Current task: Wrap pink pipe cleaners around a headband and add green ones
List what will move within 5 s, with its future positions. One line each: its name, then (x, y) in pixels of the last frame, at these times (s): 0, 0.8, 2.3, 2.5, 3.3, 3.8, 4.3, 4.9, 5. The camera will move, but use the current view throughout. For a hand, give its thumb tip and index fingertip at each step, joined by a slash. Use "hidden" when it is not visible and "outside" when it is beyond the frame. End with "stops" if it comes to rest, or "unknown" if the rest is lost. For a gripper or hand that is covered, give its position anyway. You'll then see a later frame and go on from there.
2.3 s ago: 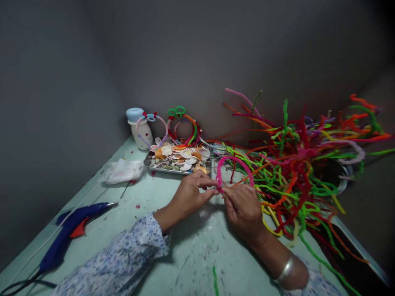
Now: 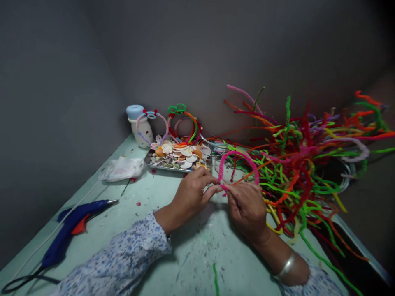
headband wrapped in pink pipe cleaner: (238, 154) (238, 153) (236, 157) (236, 156) (237, 156) (235, 152) (236, 153) (230, 166) (232, 162)
left hand: (221, 188)/(220, 184) (221, 184)/(216, 194) (219, 189)/(220, 187) (219, 189)/(220, 188) (220, 188)/(220, 189) (217, 188)/(214, 190) (220, 190)/(215, 191) (223, 189)/(219, 188) (222, 190)/(219, 189)

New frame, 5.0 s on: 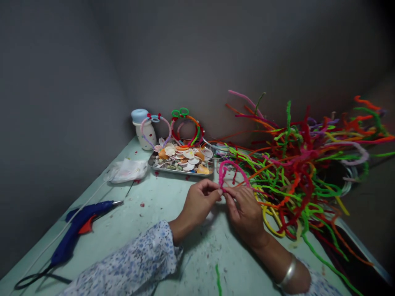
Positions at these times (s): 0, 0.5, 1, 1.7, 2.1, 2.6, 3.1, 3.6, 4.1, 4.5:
headband wrapped in pink pipe cleaner: (233, 164) (236, 159) (231, 171) (242, 169) (244, 171) stops
left hand: (224, 192)/(221, 191) (220, 192)/(218, 193) (220, 191)/(221, 191) (220, 194)/(219, 195) (220, 194)/(218, 193) (220, 193)/(218, 192) (216, 193)/(217, 192) (215, 195)/(215, 195) (215, 194)/(222, 192) (219, 190)/(224, 189)
right hand: (227, 196)/(222, 191) (225, 197)/(221, 192) (227, 197)/(221, 189) (225, 199)/(230, 177) (224, 199)/(230, 179) (223, 199)/(229, 180) (223, 199)/(228, 179) (222, 200)/(227, 181) (223, 198)/(228, 179) (225, 196)/(232, 176)

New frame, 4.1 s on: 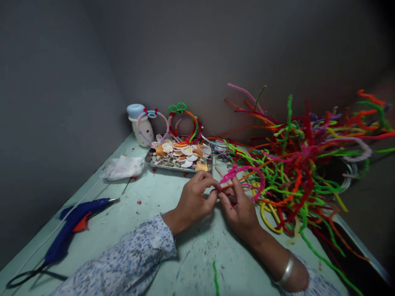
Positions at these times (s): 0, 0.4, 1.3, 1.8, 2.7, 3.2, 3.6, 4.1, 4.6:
headband wrapped in pink pipe cleaner: (244, 169) (245, 168) (247, 168) (240, 166) (238, 157) stops
left hand: (214, 191)/(221, 189) (217, 187)/(223, 185) (219, 188)/(222, 186) (220, 186)/(220, 185) (222, 184)/(223, 182) (222, 184)/(226, 181) (222, 185)/(223, 183) (222, 185)/(222, 184) (221, 184)/(217, 188)
right hand: (222, 195)/(227, 175) (224, 193)/(230, 173) (225, 194)/(231, 174) (223, 193)/(229, 175) (227, 196)/(223, 186) stops

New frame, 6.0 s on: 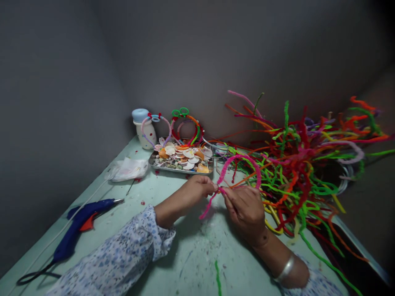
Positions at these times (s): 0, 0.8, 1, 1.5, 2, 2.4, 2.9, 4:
left hand: (217, 191)/(213, 193) (216, 186)/(219, 186) (218, 188)/(220, 186) (221, 188)/(219, 189) (221, 190)/(219, 192) (220, 188)/(219, 190) (218, 186)/(219, 189) (215, 188)/(215, 192)

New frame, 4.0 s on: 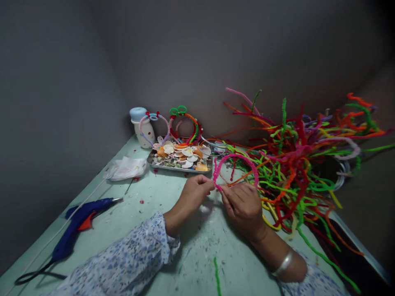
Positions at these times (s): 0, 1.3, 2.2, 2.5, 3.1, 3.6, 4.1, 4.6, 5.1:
headband wrapped in pink pipe cleaner: (236, 156) (236, 161) (241, 178) (235, 170) (234, 166) (229, 166) (227, 166) (228, 165) (229, 163)
right hand: (223, 194)/(219, 187) (224, 193)/(217, 188) (227, 184)/(231, 172) (216, 196)/(222, 174) (215, 193)/(221, 173) (215, 192)/(213, 186) (219, 192)/(215, 189) stops

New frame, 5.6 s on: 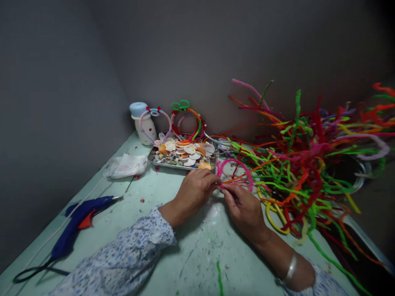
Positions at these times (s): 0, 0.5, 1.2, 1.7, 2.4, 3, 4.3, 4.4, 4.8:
left hand: (219, 185)/(220, 183) (220, 187)/(217, 184) (216, 185)/(215, 186) (217, 185)/(215, 189) (219, 185)/(212, 192) (217, 184)/(216, 190) (220, 190)/(218, 189) stops

